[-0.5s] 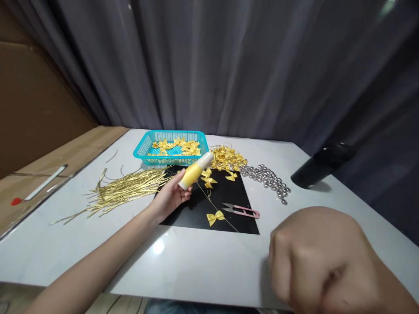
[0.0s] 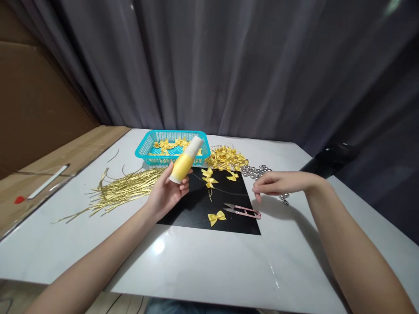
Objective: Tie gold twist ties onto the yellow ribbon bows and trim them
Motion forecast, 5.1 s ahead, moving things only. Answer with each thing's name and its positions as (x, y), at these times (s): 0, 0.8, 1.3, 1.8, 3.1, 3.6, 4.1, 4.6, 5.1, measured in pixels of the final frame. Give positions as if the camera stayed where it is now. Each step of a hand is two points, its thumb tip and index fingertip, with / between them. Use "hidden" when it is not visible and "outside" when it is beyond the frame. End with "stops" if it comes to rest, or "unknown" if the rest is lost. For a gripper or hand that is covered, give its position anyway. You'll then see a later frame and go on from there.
yellow thread spool on a white cone: (185, 160) (198, 179) (183, 165) (165, 158) (106, 154) (108, 157) (132, 158) (168, 161) (200, 168)
length of thin gold thread: (229, 192) (291, 132) (317, 125) (296, 135) (304, 143) (270, 164) (225, 192) (226, 188) (228, 183)
left hand: (172, 163)/(191, 170) (193, 175)/(192, 185) (174, 163)/(183, 171) (156, 160)/(162, 164) (96, 160)/(101, 169) (99, 155)/(101, 164) (120, 148)/(119, 158) (153, 151)/(152, 157) (185, 169)/(192, 174)
right hand: (252, 191)/(258, 205) (320, 120)/(314, 110) (348, 122)/(347, 111) (363, 131)/(365, 127) outside/(409, 142) (381, 136)/(379, 137) (284, 169)/(298, 175) (321, 136)/(340, 103) (208, 189)/(206, 163)

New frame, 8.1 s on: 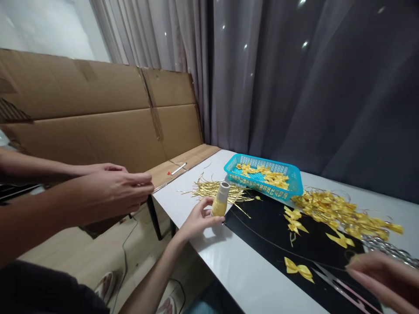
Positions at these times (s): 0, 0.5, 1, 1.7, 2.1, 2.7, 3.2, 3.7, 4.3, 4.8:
yellow thread spool on a white cone: (221, 201) (196, 193) (176, 186) stops
length of thin gold thread: hidden (279, 260) (293, 263) outside outside hidden (338, 270) hidden hidden hidden
yellow ribbon bow: (299, 270) (299, 270) (299, 270) (299, 270) (299, 270) (299, 270) (299, 270) (285, 255) (319, 248) (319, 248)

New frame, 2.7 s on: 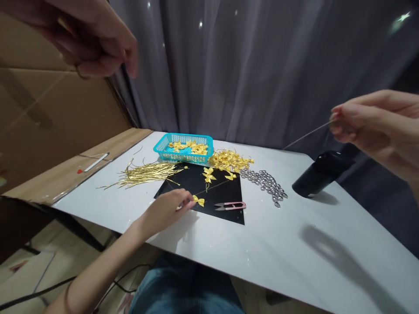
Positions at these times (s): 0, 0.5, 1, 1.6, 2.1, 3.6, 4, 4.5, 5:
length of thin gold thread: (288, 146) (221, 194) hidden hidden hidden (198, 194) (191, 198) (172, 183) (186, 182)
yellow ribbon bow: (198, 201) (198, 201) (195, 200) (216, 186) stops
left hand: (193, 201)/(192, 205) (113, 195)/(108, 199) (79, 206)/(74, 204) (116, 190)/(113, 189) (164, 161)/(164, 162) (197, 218)/(202, 218) (170, 225)/(179, 228) (103, 217)/(115, 221) (63, 165)/(68, 168)
right hand: (334, 110)/(330, 112) (262, 149)/(263, 152) (200, 202)/(201, 195) (217, 181)/(217, 179) (171, 218)/(171, 195) (212, 161)/(204, 167) (217, 153)/(212, 158) (224, 150)/(222, 151) (226, 162)/(224, 166)

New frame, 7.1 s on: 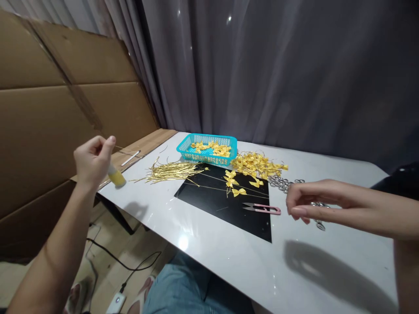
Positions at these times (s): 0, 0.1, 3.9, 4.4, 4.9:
length of thin gold thread: (213, 187) (213, 187) (225, 212) (224, 214) hidden
left hand: (114, 140)/(107, 155) (114, 140)/(107, 156) (140, 172)/(140, 173) unknown

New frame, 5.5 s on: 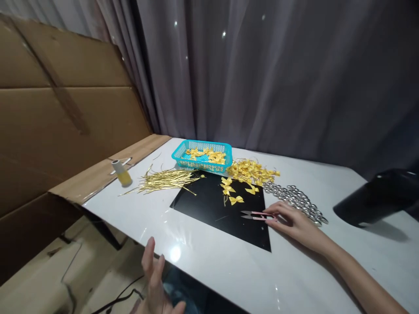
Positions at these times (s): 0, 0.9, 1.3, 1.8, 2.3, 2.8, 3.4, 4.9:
pink thread snips: (259, 215) (261, 217) (263, 217) (266, 224) (261, 220) (231, 219) (179, 198) (128, 191)
left hand: (184, 290)/(167, 254) (230, 256)/(237, 251) (232, 257)/(238, 251) (231, 256)/(239, 246) (232, 255)/(240, 252) (197, 227)/(201, 230) (23, 220)/outside (35, 174)/(19, 205)
right hand: (268, 217)/(264, 216) (263, 218)/(262, 219) (263, 219)/(257, 217) (261, 224)/(263, 227) (259, 223)/(256, 218) (235, 217)/(234, 227) (176, 200)/(181, 201) (129, 190)/(127, 194)

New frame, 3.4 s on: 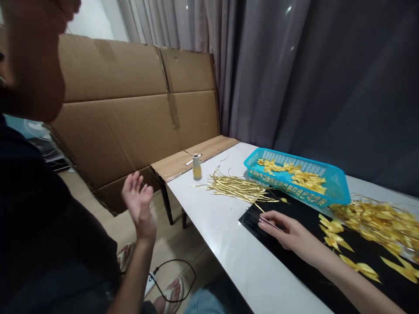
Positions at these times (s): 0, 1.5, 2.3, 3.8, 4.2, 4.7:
pink thread snips: (270, 223) (203, 187) (198, 181) outside outside outside
left hand: (150, 187)/(134, 174) (165, 157)/(153, 176) (158, 162)/(145, 181) outside outside (330, 248)/(324, 247)
right hand: (258, 221)/(257, 222) (201, 185)/(200, 188) (196, 179)/(194, 182) outside outside (402, 304)/(389, 292)

